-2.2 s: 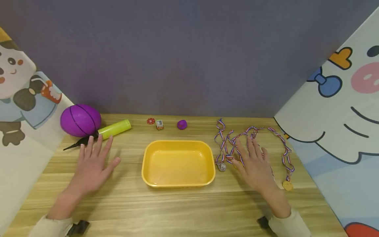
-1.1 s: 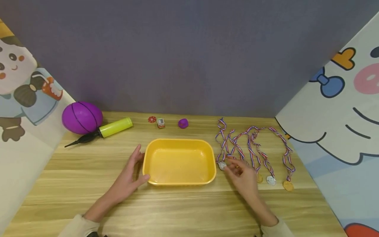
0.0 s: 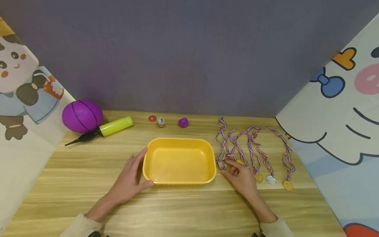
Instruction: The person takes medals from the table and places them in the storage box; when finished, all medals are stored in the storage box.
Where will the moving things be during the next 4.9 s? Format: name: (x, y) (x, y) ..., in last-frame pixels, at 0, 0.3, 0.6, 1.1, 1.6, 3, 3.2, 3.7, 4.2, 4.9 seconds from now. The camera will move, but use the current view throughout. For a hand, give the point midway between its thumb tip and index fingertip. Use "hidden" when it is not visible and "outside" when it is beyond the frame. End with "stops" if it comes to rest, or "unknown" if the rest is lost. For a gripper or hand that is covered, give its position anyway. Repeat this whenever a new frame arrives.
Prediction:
silver medal with striped ribbon: (222, 165) (222, 165) (222, 165) (223, 164) (227, 161) (241, 128) (244, 123) (248, 116) (253, 107) (252, 92)
right hand: (225, 168) (224, 168) (223, 168) (225, 168) (229, 164) (245, 130) (248, 124) (251, 117) (257, 107) (256, 92)

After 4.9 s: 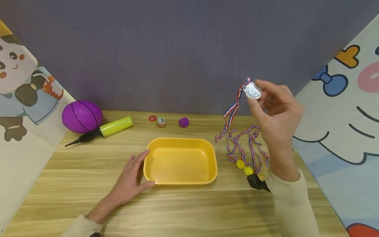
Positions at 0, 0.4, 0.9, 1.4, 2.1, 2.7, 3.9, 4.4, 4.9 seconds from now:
silver medal with striped ribbon: (253, 91) (228, 104) (198, 125) (179, 145) (168, 158) (163, 166) (161, 173) stops
right hand: (257, 91) (232, 104) (201, 127) (180, 147) (168, 161) (163, 168) (163, 176) (163, 175) (165, 173)

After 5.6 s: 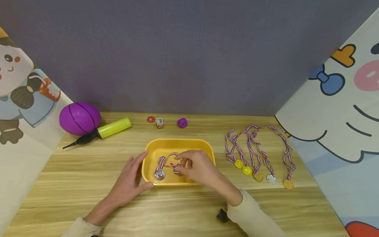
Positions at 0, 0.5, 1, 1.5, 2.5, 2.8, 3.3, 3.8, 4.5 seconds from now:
gold medal with striped ribbon: (239, 164) (239, 164) hidden hidden (239, 164) (239, 164) (239, 164) (238, 160) (239, 144)
right hand: (176, 166) (192, 156) (212, 153) (228, 158) (243, 165) (241, 165) (241, 166) (240, 162) (242, 147)

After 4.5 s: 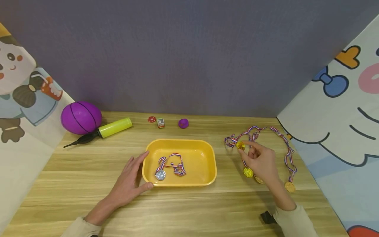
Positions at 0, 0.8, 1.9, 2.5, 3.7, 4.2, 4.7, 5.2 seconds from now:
gold medal with striped ribbon: (240, 145) (242, 132) (206, 143) (185, 159) (172, 168) stops
right hand: (243, 148) (244, 134) (207, 146) (185, 162) (171, 172) (173, 169) (178, 164) (189, 163)

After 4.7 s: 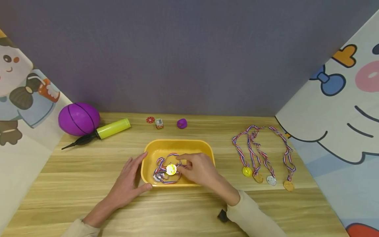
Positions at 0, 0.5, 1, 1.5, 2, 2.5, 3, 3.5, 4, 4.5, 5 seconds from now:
gold medal with striped ribbon: (247, 171) (247, 171) (247, 171) (247, 171) (247, 171) (247, 171) (247, 171) (247, 171) (249, 162) (248, 150) (249, 139)
right hand: (177, 164) (188, 163) (204, 165) (224, 167) (241, 168) (251, 170) (251, 175) (249, 174) (252, 165) (250, 152) (253, 141)

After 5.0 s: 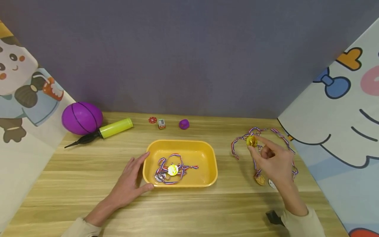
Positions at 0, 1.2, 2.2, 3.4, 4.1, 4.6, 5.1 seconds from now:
gold medal with striped ribbon: (252, 142) (229, 134) (196, 160) (189, 171) stops
right hand: (255, 144) (233, 136) (197, 162) (190, 172) (201, 164) (216, 169) (231, 171)

